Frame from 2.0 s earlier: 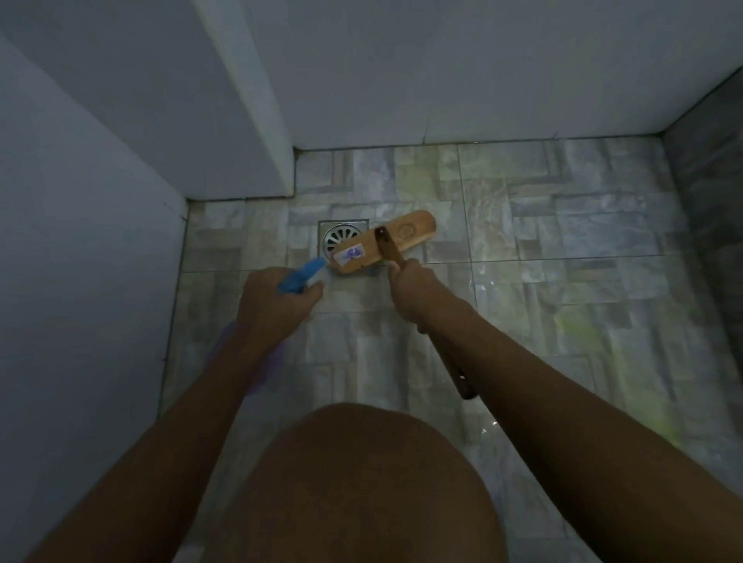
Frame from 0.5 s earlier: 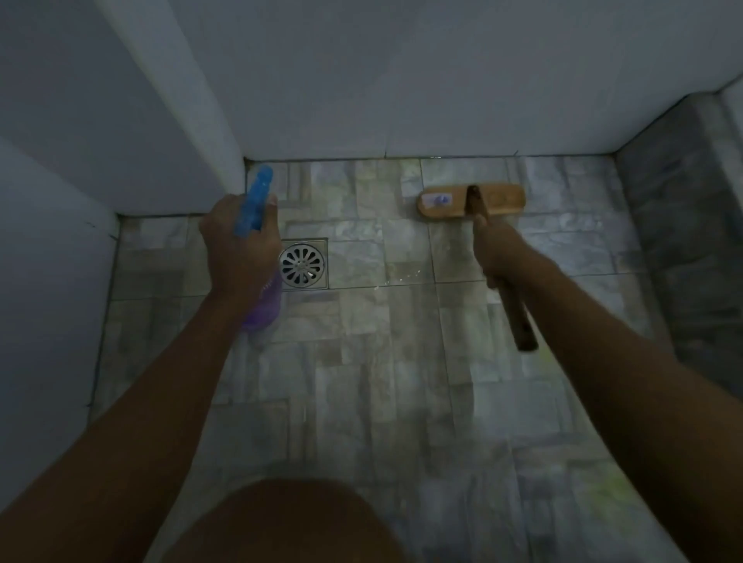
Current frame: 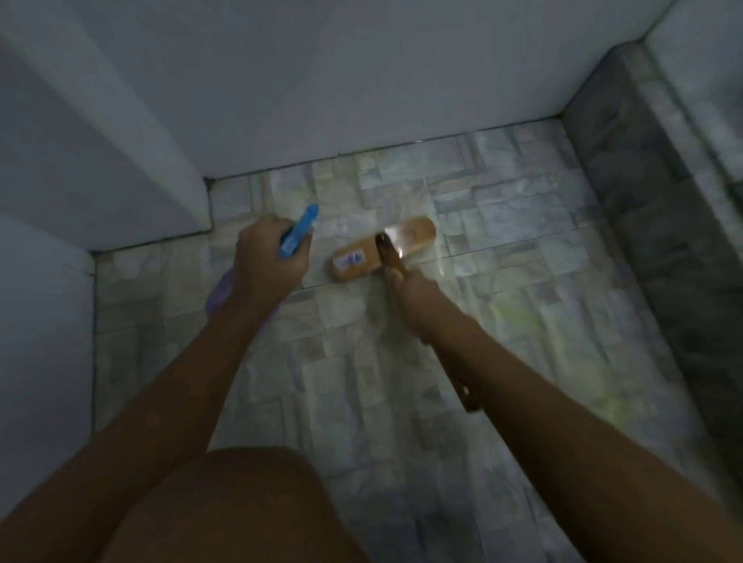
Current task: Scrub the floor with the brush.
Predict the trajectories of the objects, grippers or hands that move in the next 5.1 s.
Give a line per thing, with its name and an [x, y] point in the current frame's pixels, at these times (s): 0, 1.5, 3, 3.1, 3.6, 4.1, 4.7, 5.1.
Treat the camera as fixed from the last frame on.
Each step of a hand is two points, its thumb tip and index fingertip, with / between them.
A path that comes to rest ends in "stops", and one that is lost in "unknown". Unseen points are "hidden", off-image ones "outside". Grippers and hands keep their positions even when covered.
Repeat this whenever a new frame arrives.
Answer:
wooden scrub brush with handle: [388, 251] [553, 307] [611, 433] [618, 434] [623, 404] [582, 289] [583, 315] [585, 315]
purple spray bottle with blue nozzle: [252, 276] [439, 280] [532, 304] [523, 294] [497, 267] [483, 258] [448, 296] [453, 288]
left hand: [304, 232]/[289, 250] [495, 230]/[467, 249] [619, 290]/[585, 289] [604, 266]/[572, 270] [563, 228]/[529, 234] [556, 226]/[528, 226] [528, 273]/[497, 274] [534, 263]/[499, 268]
right hand: [394, 271]/[399, 287] [554, 324]/[545, 338] [611, 456]/[590, 476] [618, 456]/[598, 476] [624, 431]/[610, 454] [591, 306]/[576, 313] [590, 329]/[581, 354] [591, 329]/[579, 354]

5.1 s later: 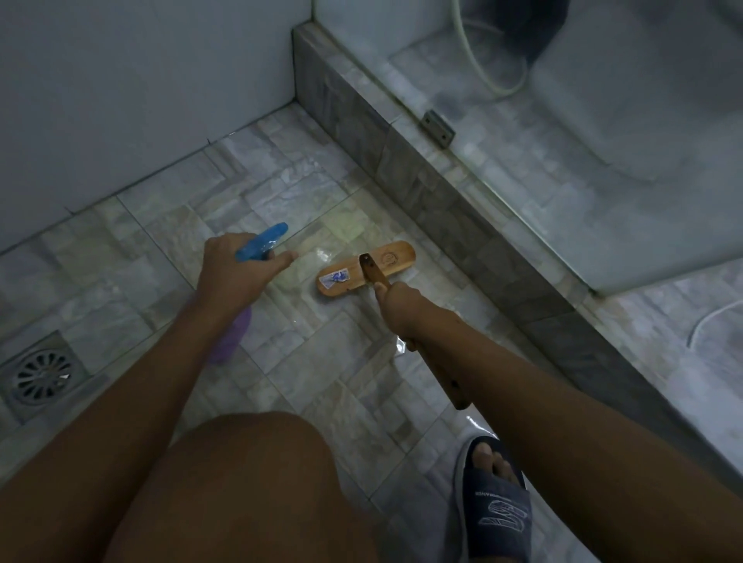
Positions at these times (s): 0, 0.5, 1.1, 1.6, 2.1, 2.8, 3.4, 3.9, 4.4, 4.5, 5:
wooden scrub brush with handle: [371, 270] [371, 270] [367, 267] [347, 290] [301, 216] [305, 228] [264, 137] [250, 256] [225, 396] [201, 385] [181, 425]
purple spray bottle with blue nozzle: [231, 306] [227, 308] [228, 307] [150, 275] [149, 276] [148, 275] [147, 277] [137, 289] [14, 511] outside outside
left hand: [296, 250]/[268, 267] [297, 256]/[269, 272] [301, 255]/[274, 268] [153, 194]/[151, 227] [130, 196]/[142, 230] [129, 197]/[139, 230] [125, 198]/[136, 231] [105, 211]/[119, 245] [51, 400]/[27, 440] [46, 409]/[22, 455] outside
right hand: [377, 281]/[384, 303] [374, 281]/[382, 302] [375, 282]/[379, 299] [353, 302]/[364, 323] [310, 230]/[317, 236] [313, 246]/[319, 251] [280, 153]/[285, 157] [259, 263]/[278, 277] [245, 405]/[268, 412] [218, 396]/[242, 407] [202, 437]/[232, 441]

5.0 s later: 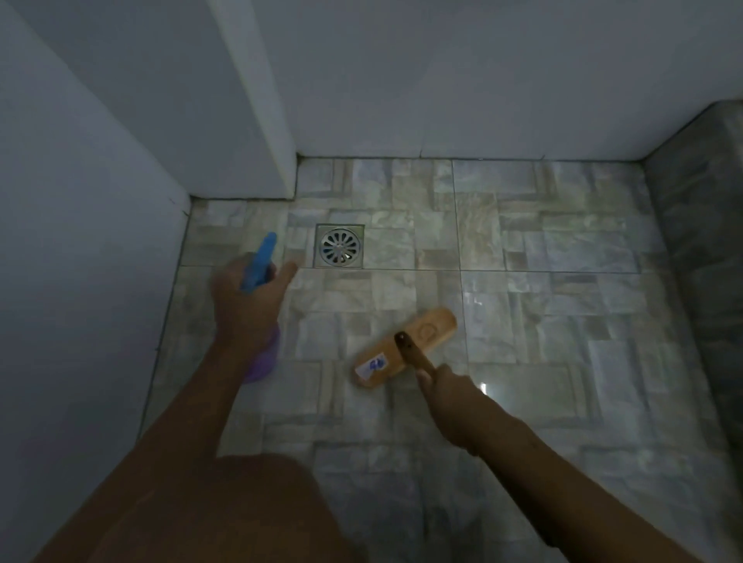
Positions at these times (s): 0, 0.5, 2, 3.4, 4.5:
wooden scrub brush with handle: [409, 349] [340, 249] [448, 231] [449, 244] [597, 265]
purple spray bottle with blue nozzle: [255, 327] [204, 306] [236, 278] [313, 256] [428, 249]
left hand: [291, 264]/[275, 282] [183, 234]/[190, 261] [303, 234]/[281, 254] [323, 188]/[317, 212] [473, 175]/[459, 198]
right hand: [420, 371]/[430, 392] [353, 270]/[358, 270] [450, 246]/[454, 271] [454, 259]/[457, 282] [610, 275]/[591, 316]

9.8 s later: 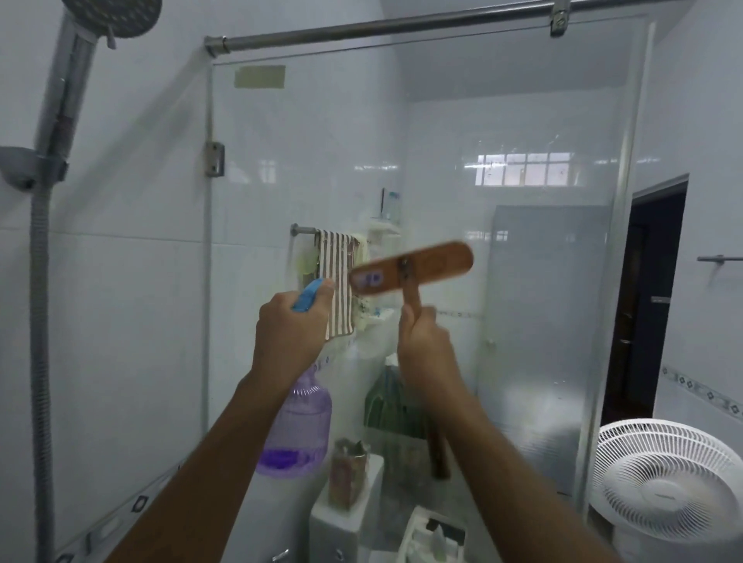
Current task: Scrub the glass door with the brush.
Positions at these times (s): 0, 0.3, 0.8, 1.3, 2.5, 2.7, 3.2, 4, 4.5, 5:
wooden scrub brush with handle: [409, 276] [499, 195] [544, 189] [527, 346] [380, 281] [358, 179] [342, 203] [294, 229] [299, 256] [321, 286]
purple spray bottle with blue nozzle: [296, 404] [358, 376] [420, 381] [405, 431] [271, 379] [221, 377] [211, 373] [186, 382] [175, 396] [189, 402]
left hand: [330, 276]/[325, 308] [389, 253]/[389, 286] [479, 277]/[451, 298] [454, 318]/[423, 329] [319, 271]/[290, 303] [272, 278]/[248, 304] [269, 278]/[249, 299] [227, 278]/[217, 301] [219, 293]/[208, 316] [231, 299]/[220, 318]
right hand: [407, 304]/[403, 320] [498, 220]/[488, 246] [545, 212]/[530, 235] [531, 381]/[517, 398] [381, 305]/[377, 325] [357, 195]/[362, 219] [339, 221]/[346, 243] [291, 246]/[294, 263] [295, 279]/[296, 297] [315, 310]/[312, 328]

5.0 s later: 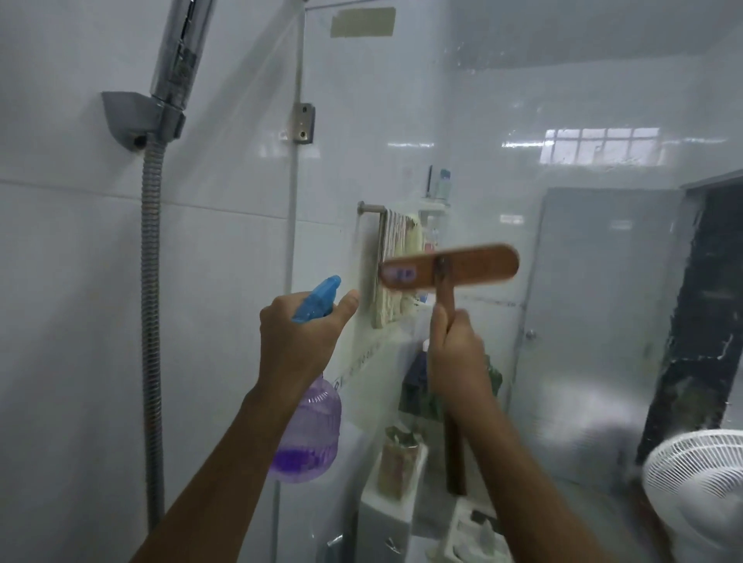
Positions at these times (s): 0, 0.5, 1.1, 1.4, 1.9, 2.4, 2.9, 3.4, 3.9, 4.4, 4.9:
wooden scrub brush with handle: [443, 275] [420, 269] [455, 178] [453, 179] [449, 182] [396, 226] [417, 251] [414, 309] [458, 367] [559, 307] [543, 322]
purple spray bottle with blue nozzle: [308, 405] [326, 395] [329, 372] [334, 369] [326, 375] [301, 366] [291, 372] [296, 377] [326, 442] [395, 530] outside
left hand: [350, 287]/[332, 308] [377, 282]/[355, 304] [394, 269]/[369, 286] [399, 270]/[373, 285] [386, 266]/[365, 285] [343, 247]/[323, 270] [334, 252]/[315, 279] [336, 261]/[317, 287] [382, 335]/[360, 358] [456, 431]/[433, 453] [464, 449]/[436, 481]
right hand: [439, 304]/[429, 323] [417, 292]/[415, 313] [452, 204]/[448, 229] [450, 206]/[448, 229] [447, 205]/[444, 228] [396, 249]/[393, 270] [416, 278]/[412, 298] [414, 341]/[409, 354] [450, 405]/[436, 410] [558, 335]/[540, 362] [545, 344]/[522, 372]

